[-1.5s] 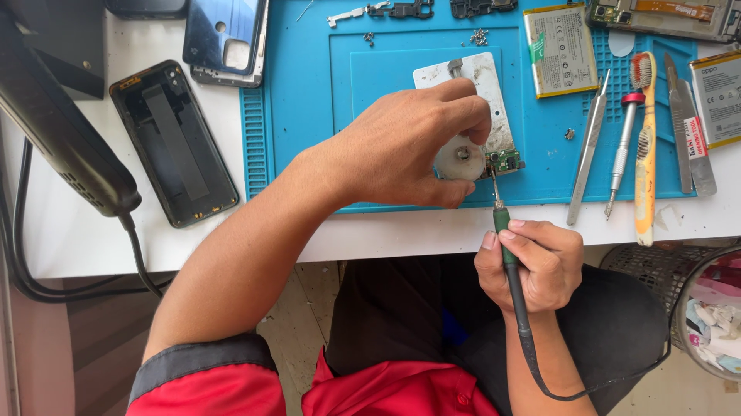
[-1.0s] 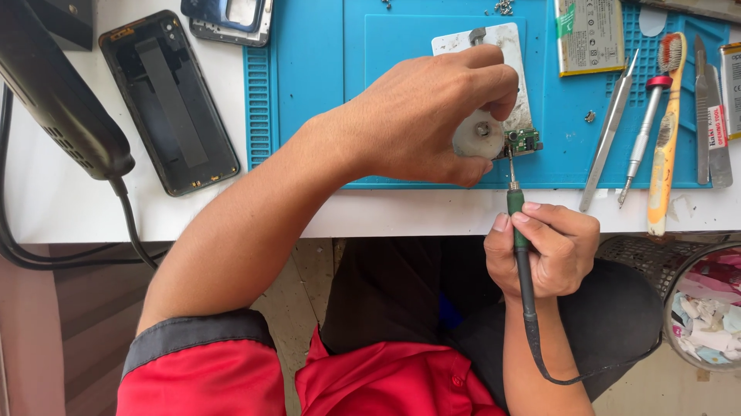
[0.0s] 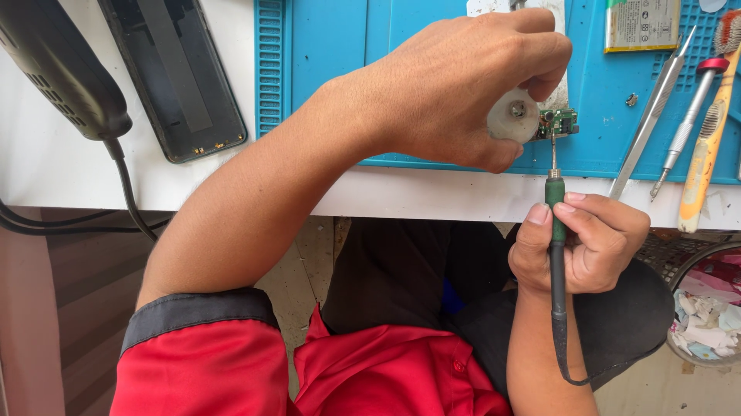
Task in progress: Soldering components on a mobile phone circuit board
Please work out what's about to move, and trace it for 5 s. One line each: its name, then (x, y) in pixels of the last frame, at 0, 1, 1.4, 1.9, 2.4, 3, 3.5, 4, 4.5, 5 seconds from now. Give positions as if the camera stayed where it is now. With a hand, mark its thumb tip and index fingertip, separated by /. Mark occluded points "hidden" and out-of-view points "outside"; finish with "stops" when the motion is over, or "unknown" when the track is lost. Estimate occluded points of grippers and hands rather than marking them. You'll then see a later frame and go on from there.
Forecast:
round white spool of solder wick: (513, 114) (510, 123) (512, 125) (512, 127) stops
left hand: (498, 148)/(528, 98) (492, 151)/(523, 108) (494, 162)/(526, 113) (495, 162)/(525, 116) (492, 163)/(528, 118) (491, 167)/(528, 119) (490, 168)/(527, 119) (495, 166)/(528, 124) stops

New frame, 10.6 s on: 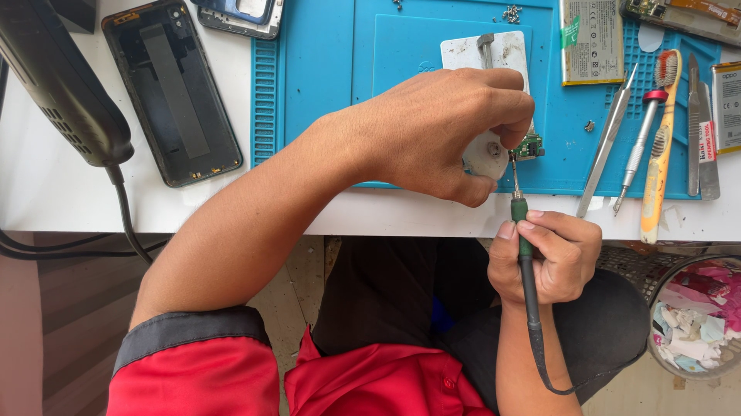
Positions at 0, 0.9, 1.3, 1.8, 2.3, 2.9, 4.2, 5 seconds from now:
green and black soldering iron: (524, 255) (530, 255) (531, 256) (529, 256) (527, 254) (525, 253) (701, 267) (686, 272)
round white spool of solder wick: (486, 155) (487, 152) (489, 153) (485, 153) (484, 154) (484, 155) (573, 193) (562, 190)
left hand: (475, 189)/(502, 151) (475, 184)/(500, 145) (477, 185)/(501, 145) (476, 185)/(496, 145) (471, 183)/(494, 149) (471, 183)/(494, 148) (580, 209)/(626, 208) (576, 213)/(619, 202)
right hand: (514, 222)/(528, 228) (520, 222)/(534, 228) (521, 226)/(535, 230) (519, 222)/(532, 226) (514, 220)/(529, 223) (515, 219)/(527, 223) (672, 216)/(646, 206) (657, 216)/(639, 219)

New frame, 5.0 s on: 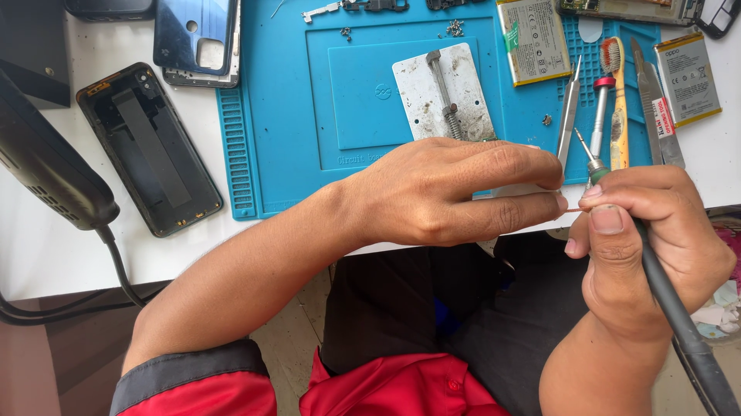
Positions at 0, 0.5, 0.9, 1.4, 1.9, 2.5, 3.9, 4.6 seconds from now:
green and black soldering iron: (645, 251) (634, 254) (644, 256) (553, 236) (521, 248) (514, 247) (504, 248) (504, 248)
round white spool of solder wick: (509, 193) (519, 206) (515, 204) (444, 150) (445, 167) stops
left hand: (525, 212)/(561, 198) (532, 220)/(554, 196) (517, 220)/(545, 187) (443, 179)/(453, 132) (444, 206)/(461, 156) (445, 203)/(458, 155) (444, 201)/(457, 153) (448, 197)/(459, 153)
right hand: (609, 201)/(596, 205) (604, 195)/(584, 199) (620, 199)/(594, 192) (530, 205)/(548, 197) (503, 214)/(515, 214) (496, 212)/(508, 212) (490, 215)/(500, 217) (490, 214)/(499, 215)

